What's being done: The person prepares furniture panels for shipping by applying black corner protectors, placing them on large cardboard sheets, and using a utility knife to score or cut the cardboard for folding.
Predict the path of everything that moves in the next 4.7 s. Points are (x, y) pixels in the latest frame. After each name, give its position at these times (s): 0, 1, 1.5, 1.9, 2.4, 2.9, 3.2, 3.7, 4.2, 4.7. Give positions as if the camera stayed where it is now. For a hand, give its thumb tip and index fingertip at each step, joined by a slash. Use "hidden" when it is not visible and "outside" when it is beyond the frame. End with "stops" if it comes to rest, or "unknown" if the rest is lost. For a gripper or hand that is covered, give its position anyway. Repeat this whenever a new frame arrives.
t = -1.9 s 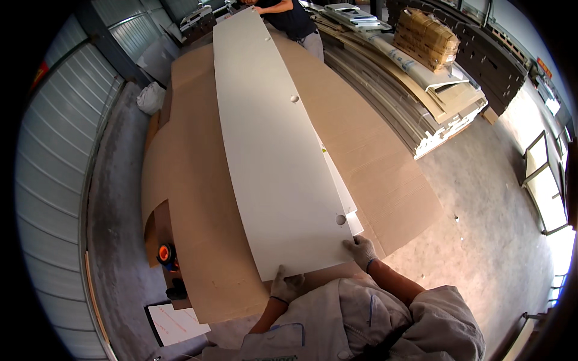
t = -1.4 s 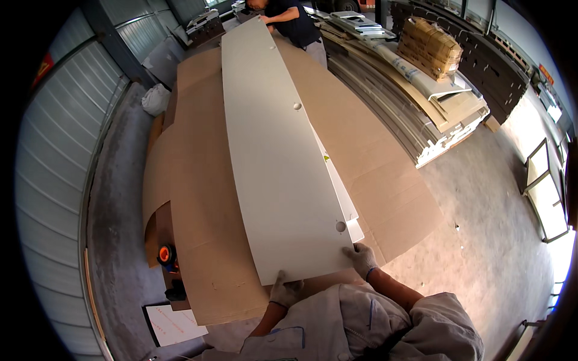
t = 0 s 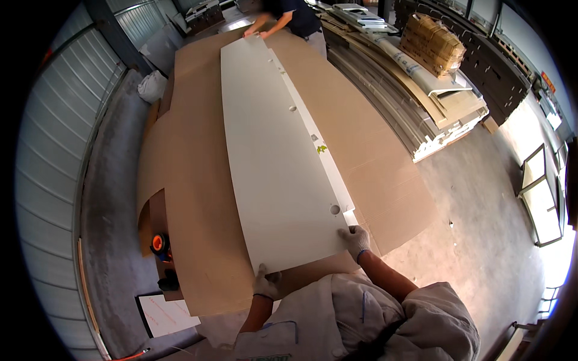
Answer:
long white panel with hinge holes: (273, 144) (273, 139) (276, 140) (278, 142) (279, 153) (278, 156) (280, 151) (272, 149) (270, 146) (273, 144)
left hand: (261, 265)/(266, 264) (266, 238)/(260, 239) (265, 242)/(262, 244) (271, 241)/(267, 242) (274, 251)/(263, 246) (280, 265)/(262, 247) (279, 262)/(258, 243) (269, 261)/(262, 240) (275, 260)/(254, 237) (276, 249)/(270, 252)
right hand: (341, 230)/(344, 232) (332, 189)/(342, 193) (338, 193)/(350, 189) (339, 198)/(345, 199) (339, 214)/(346, 199) (355, 239)/(358, 209) (353, 237)/(354, 206) (354, 231)/(344, 204) (351, 232)/(344, 202) (342, 223)/(358, 218)

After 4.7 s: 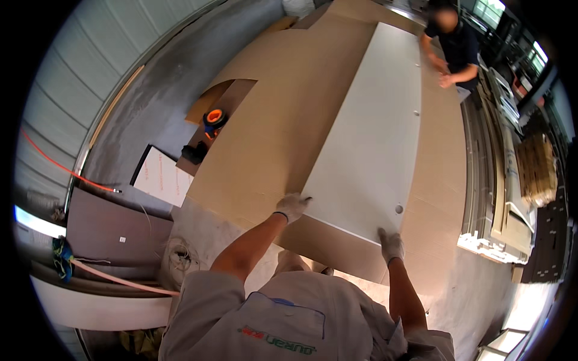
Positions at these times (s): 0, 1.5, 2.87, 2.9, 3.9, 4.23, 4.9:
long white panel with hinge holes: (377, 122) (374, 143) stops
black corner protector: hidden hidden (310, 209) (303, 202) (283, 177) stops
left hand: (310, 203)/(300, 201) (273, 204)/(280, 200) (305, 213)/(304, 211) (299, 206)/(298, 206) (288, 189)/(292, 192) (290, 197)/(288, 202) (287, 202)/(288, 207)
right hand: (379, 229)/(391, 237) (278, 210)/(292, 197) (396, 250)/(395, 244) (401, 252)/(400, 248) (386, 253)/(392, 249) stops

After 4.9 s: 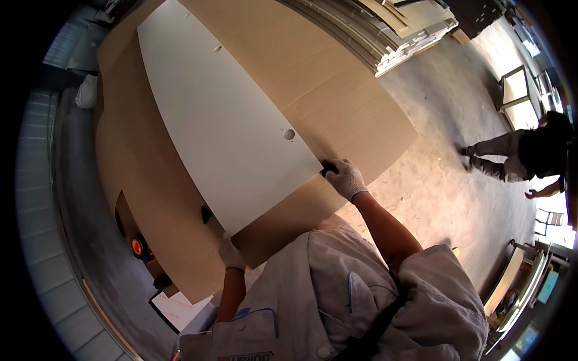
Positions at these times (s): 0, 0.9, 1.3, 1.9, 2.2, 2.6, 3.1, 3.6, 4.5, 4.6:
black corner protector: (328, 167) (333, 171) (333, 171) (335, 183) (336, 182) (334, 185) (334, 183) (330, 183) hidden hidden
left hand: (226, 233)/(233, 232) (256, 246)/(255, 242) (263, 254)/(261, 249) (268, 252)/(270, 249) (269, 247)/(272, 246) (268, 247)/(272, 247) (283, 249)/(287, 245) (284, 248)/(288, 247) (238, 240)/(233, 231) (238, 234)/(235, 229)
right hand: (328, 172)/(329, 162) (343, 182)/(342, 183) (348, 192)/(349, 193) (335, 186)/(338, 171) (335, 188)/(336, 173) (334, 188)/(337, 173) (328, 188)/(327, 178) (325, 185)/(324, 176) (389, 174)/(392, 172) (392, 168)/(390, 167)

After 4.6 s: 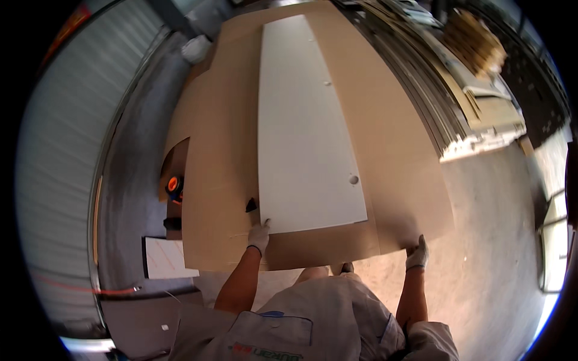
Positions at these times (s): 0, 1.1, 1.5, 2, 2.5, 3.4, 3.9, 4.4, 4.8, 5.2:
large brown cardboard sheet: (296, 126) (231, 155) stops
black corner protector: (251, 205) (229, 237) (237, 235) (231, 227) (240, 229) (239, 227) (239, 227) (239, 227) (239, 227) (263, 229)
black corner protector: hidden hidden hidden hidden hidden hidden hidden hidden (238, 233) (278, 229)
left hand: (263, 228)/(262, 224) (259, 239)/(261, 237) (264, 240)/(268, 238) (260, 237)/(261, 231) (269, 235)/(270, 229) (183, 227)/(179, 225) (182, 228)/(181, 226) (175, 227)/(175, 226) (230, 233)/(231, 230) (272, 241)/(265, 228)
right hand: (419, 235)/(417, 234) (287, 245)/(292, 240) (270, 249)/(279, 249) (269, 242)/(270, 243) (280, 244)/(278, 243) (288, 251)/(293, 249) (289, 251)/(295, 251) (289, 252)/(293, 251) (252, 241)/(260, 226) (271, 235)/(284, 226)

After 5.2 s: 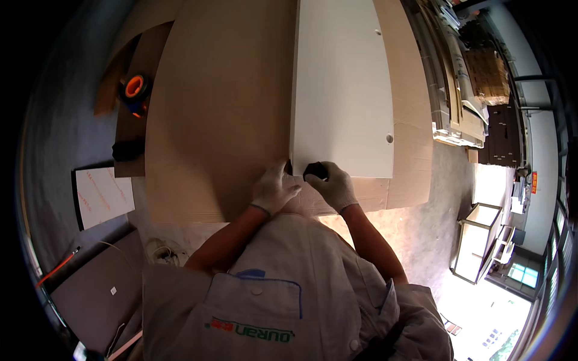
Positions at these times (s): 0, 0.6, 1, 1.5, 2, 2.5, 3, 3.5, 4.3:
black corner protector: (314, 171) (297, 167) (299, 164) (294, 165) (294, 166) (296, 167) (292, 167) (298, 167) (299, 170)
left hand: (296, 183)/(287, 165) (302, 172)/(289, 155) (303, 173)/(293, 158) (301, 173)/(290, 158) (301, 175)/(290, 157) (299, 174)/(290, 160) (298, 175)/(290, 160) (295, 171)/(294, 168) (173, 122)/(172, 121)
right hand: (308, 179)/(319, 168) (292, 176)/(310, 167) (289, 173)/(309, 168) (297, 166)/(309, 162) (304, 170)/(306, 175) (307, 169)/(310, 168) (305, 169)/(311, 167) (306, 174)/(304, 160) (300, 190)/(304, 168)

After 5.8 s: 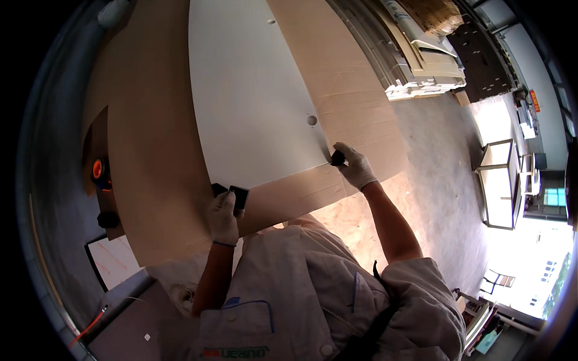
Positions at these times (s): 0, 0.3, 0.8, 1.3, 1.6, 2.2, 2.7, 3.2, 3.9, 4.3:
black corner protector: (338, 158) (332, 156) (328, 158) (324, 159) (324, 159) (324, 159) (324, 159) hidden hidden hidden
black corner protector: (238, 199) (260, 204) (237, 206) (384, 174) (447, 178) (440, 94) (391, 14) outside outside outside
black corner protector: (238, 199) (260, 204) (237, 206) (382, 174) (447, 177) (439, 94) (389, 14) outside outside outside
left hand: (231, 193)/(236, 194) (252, 199)/(257, 201) (228, 204)/(230, 206) (381, 173)/(376, 164) (443, 175)/(443, 170) (435, 96)/(432, 91) (381, 13)/(377, 14) outside outside outside
right hand: (338, 163)/(337, 145) (334, 159)/(329, 145) (319, 176)/(326, 146) (384, 184)/(391, 164) (447, 180)/(445, 165) (444, 99)/(435, 86) (399, 14)/(389, 8) outside outside outside

